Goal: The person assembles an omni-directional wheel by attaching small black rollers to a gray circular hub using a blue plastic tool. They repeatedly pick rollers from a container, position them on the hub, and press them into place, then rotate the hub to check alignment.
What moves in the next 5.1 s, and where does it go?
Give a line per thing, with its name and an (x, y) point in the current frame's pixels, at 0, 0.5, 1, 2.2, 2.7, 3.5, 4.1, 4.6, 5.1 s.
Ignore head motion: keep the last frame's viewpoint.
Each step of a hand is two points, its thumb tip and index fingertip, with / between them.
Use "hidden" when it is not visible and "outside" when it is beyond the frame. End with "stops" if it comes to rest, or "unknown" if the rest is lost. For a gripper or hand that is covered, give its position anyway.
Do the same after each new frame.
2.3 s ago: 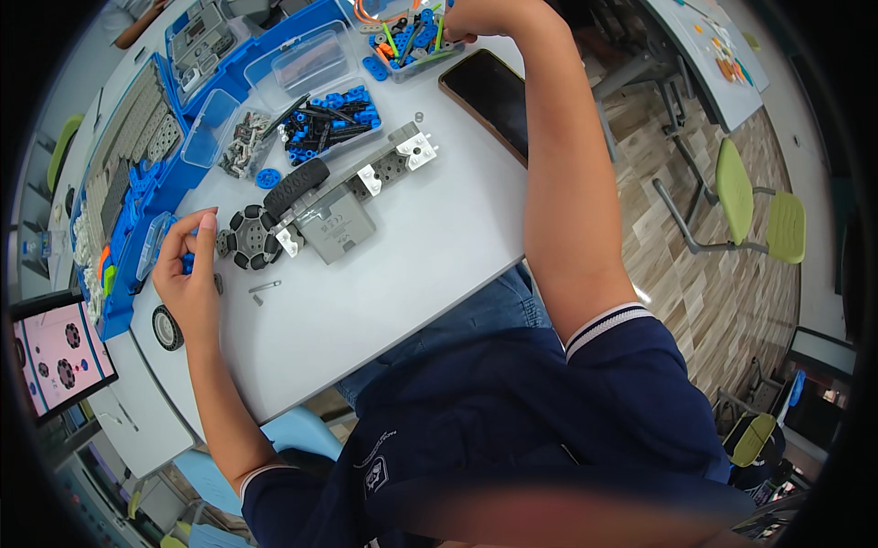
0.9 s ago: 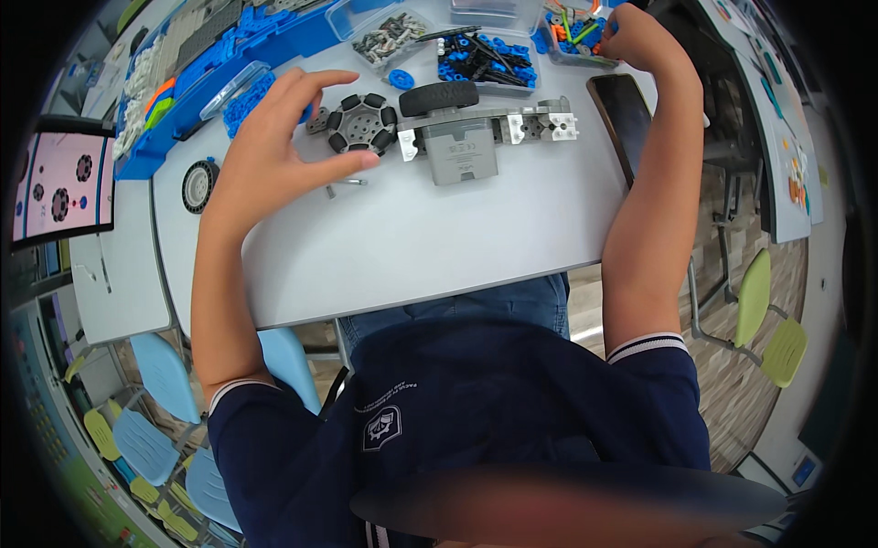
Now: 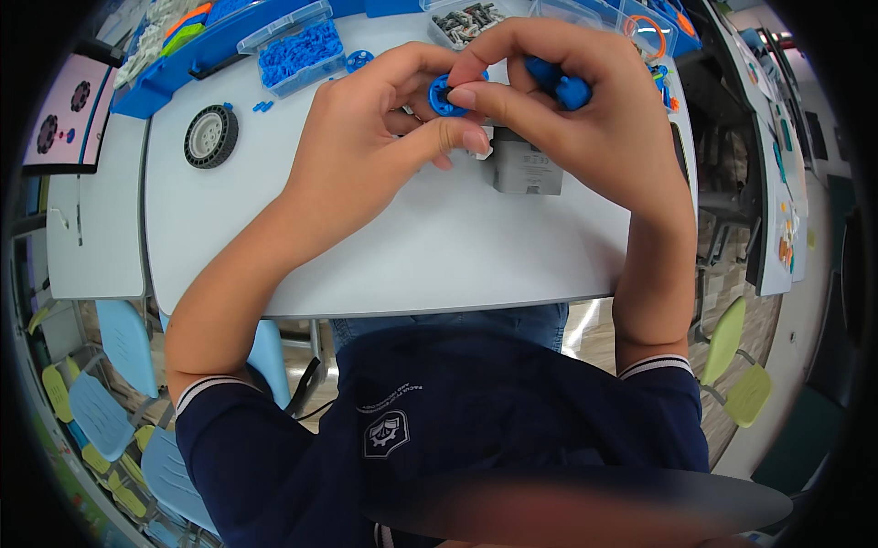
gray omni wheel with black rollers: (443, 114) (443, 114) (443, 114) (443, 114) (443, 114) (415, 113) (538, 10) outside (595, 7)
small round blue hub piece: (450, 95) (455, 99) (450, 97) (467, 114) (433, 70) (390, 27) (393, 27) (419, 56) (437, 90)
blue-handled gray pin tool: (558, 84) (589, 82) (568, 119) (642, 101) (658, 97) (640, 63) (630, 45) (615, 120) (627, 104)
small black cylindrical piece: (446, 95) (457, 99) hidden (468, 115) (436, 73) (390, 27) (393, 28) (419, 56) (437, 90)
left hand: (476, 129)/(470, 79) (479, 132)/(481, 87) (482, 134)/(479, 79) (480, 166)/(489, 98) (444, 107)/(444, 34) (407, 57)/(397, 8) (417, 54)/(414, 16) (450, 78)/(450, 51) (463, 103)/(460, 103)
right hand: (466, 92)/(464, 72) (488, 75)/(479, 68) (495, 99)/(468, 89) (729, 29)/(714, 2) (607, 3)/outside (453, 141)/(457, 137) (540, 14)/(559, 14) outside outside

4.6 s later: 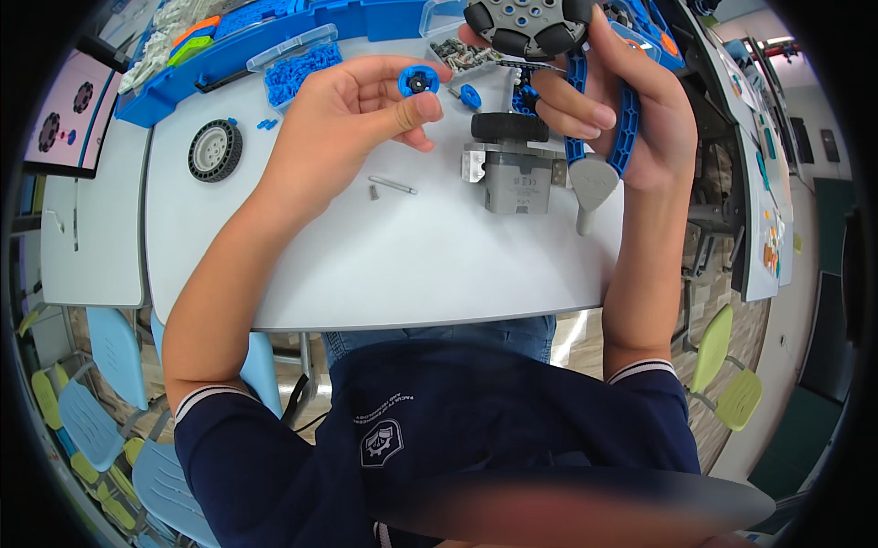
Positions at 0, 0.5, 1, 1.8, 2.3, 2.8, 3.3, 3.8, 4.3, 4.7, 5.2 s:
gray omni wheel with black rollers: (528, 19) (584, 39) (564, 55) (515, 61) (549, 61) (536, 45) (549, 29) (553, 35) (555, 46) (490, 43) (461, 59)
small round blue hub piece: (418, 82) (433, 115) (433, 114) (434, 88) (457, 97) (456, 97) (457, 97) (457, 96) (456, 93) (436, 86) hidden
blue-handled gray pin tool: (598, 144) (610, 127) (611, 126) (569, 152) (590, 145) (593, 134) (594, 127) (595, 129) (592, 134) (550, 147) (535, 156)
small black cylindrical piece: (418, 82) (433, 115) (433, 113) (434, 88) (457, 97) (456, 97) (457, 97) (457, 96) (456, 93) (436, 86) hidden
left hand: (448, 105)/(447, 77) (458, 128)/(454, 127) (444, 121)/(455, 122) (439, 103)/(445, 88) (458, 111)/(463, 107) (459, 110)/(466, 108) (453, 115)/(464, 107) (457, 111)/(466, 106) (458, 104)/(469, 104) (444, 97)/(451, 94) (438, 111)/(444, 96)
right hand: (599, 20)/(541, 16) (614, 2)/outside (579, 23)/(554, 34) (547, 21)/(502, 31) (565, 23)/(526, 20) (588, 18)/(534, 5) (607, 18)/outside (597, 23)/outside (590, 29)/(557, 5) (532, 38)/(488, 22) (502, 51)/(459, 34)

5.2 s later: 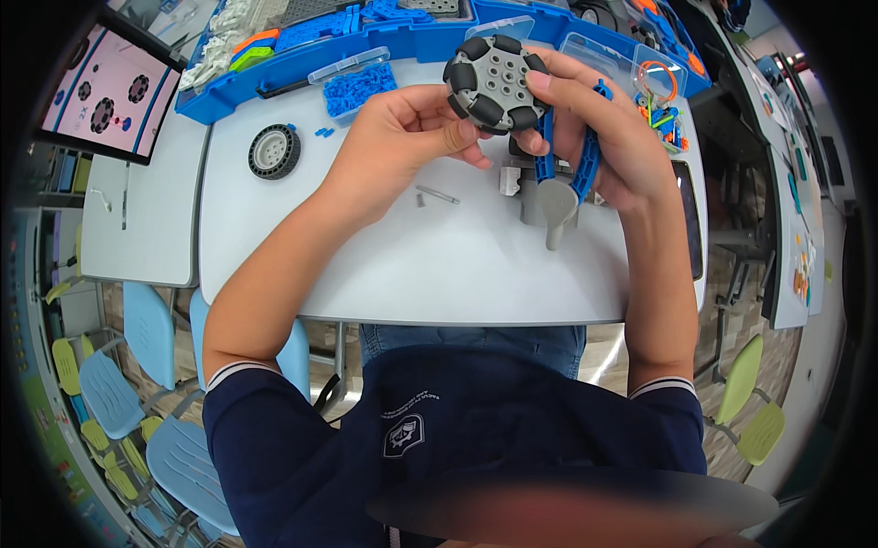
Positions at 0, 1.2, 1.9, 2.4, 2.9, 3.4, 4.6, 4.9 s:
gray omni wheel with black rollers: (497, 84) (477, 98) (475, 122) (474, 121) (471, 117) (473, 115) (478, 132) (483, 117)
left hand: (479, 129)/(484, 116) (459, 121)/(473, 93) (461, 118)/(477, 86) (453, 107)/(478, 87) (459, 134)/(479, 89) (446, 129)/(476, 106) (462, 131)/(490, 96) (444, 118)/(484, 103)
right hand: (532, 76)/(496, 60) (502, 95)/(480, 68) (501, 122)/(470, 68) (502, 122)/(467, 67) (498, 118)/(468, 66) (494, 116)/(466, 63) (504, 129)/(466, 78) (501, 109)/(482, 77)

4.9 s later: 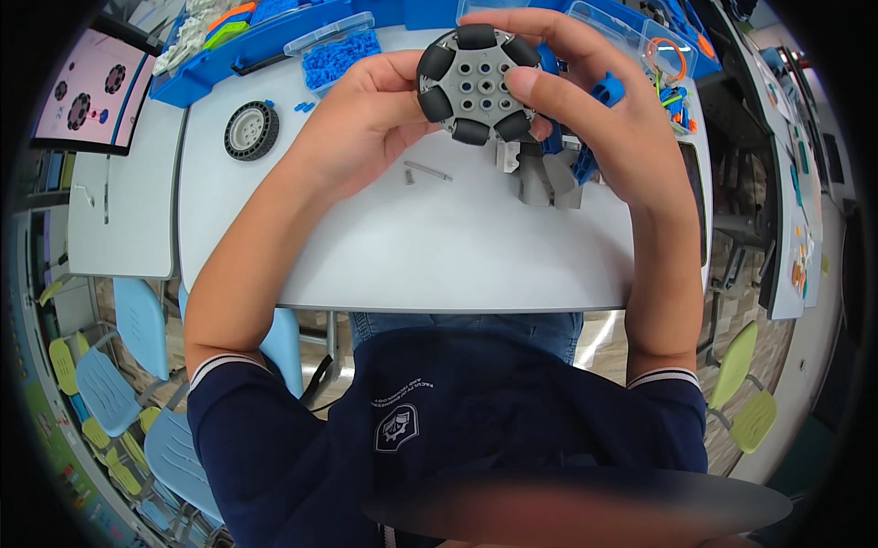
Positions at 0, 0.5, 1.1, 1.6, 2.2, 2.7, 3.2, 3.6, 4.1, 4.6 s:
gray omni wheel with black rollers: (480, 85) (484, 74) (485, 90) (485, 82) (493, 143) (502, 159) (505, 72) (500, 72) (489, 71) (477, 82)
small round blue hub piece: hidden hidden hidden hidden (498, 118) (512, 142) (490, 106) (477, 87) (464, 70) hidden
blue-handled gray pin tool: (576, 151) (573, 147) (579, 146) (581, 101) (587, 209) (584, 235) (609, 118) (597, 81) (529, 77) (550, 91)
left hand: (435, 87)/(480, 71) (448, 58)/(486, 62) (452, 67)/(496, 82) (462, 105)/(485, 67) (473, 167)/(477, 46) (480, 158)/(495, 105) (481, 123)/(484, 49) (439, 57)/(488, 61) (427, 57)/(447, 36) (431, 74)/(484, 47)
right hand: (501, 76)/(478, 42) (501, 72)/(482, 32) (505, 88)/(481, 36) (480, 110)/(490, 48) (517, 151)/(533, 115) (527, 175)/(539, 142) (523, 108)/(539, 31) (511, 59)/(513, 23) (517, 80)/(499, 36) (500, 52)/(489, 33)

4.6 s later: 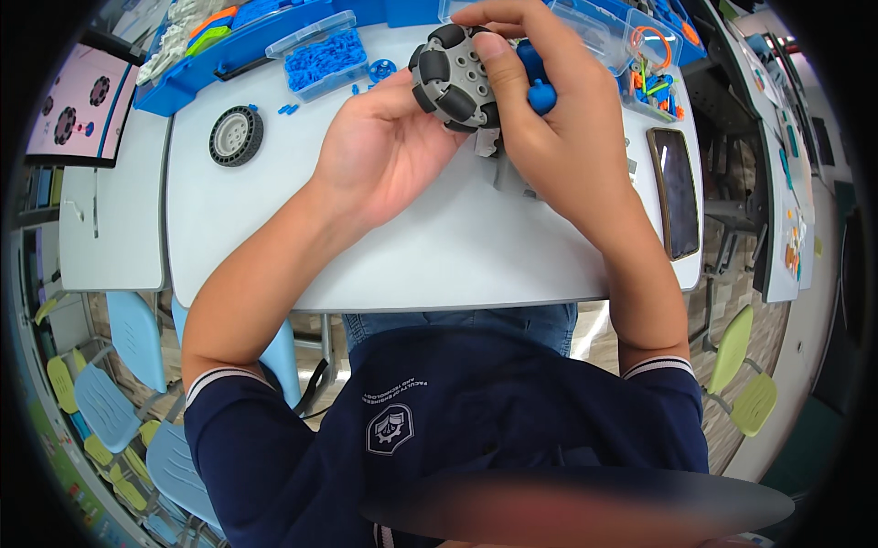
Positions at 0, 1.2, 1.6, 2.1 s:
gray omni wheel with black rollers: (461, 77) (458, 102) (457, 97) (489, 62)
blue-handled gray pin tool: (535, 82) (569, 169) (560, 163) (539, 104)
left hand: (413, 71)/(466, 41) (404, 99)/(467, 51) (403, 100)/(455, 47) (403, 69)/(419, 45)
right hand: (483, 45)/(471, 27) (441, 134)/(431, 30) (435, 136)/(439, 0) (460, 79)/(472, 27)

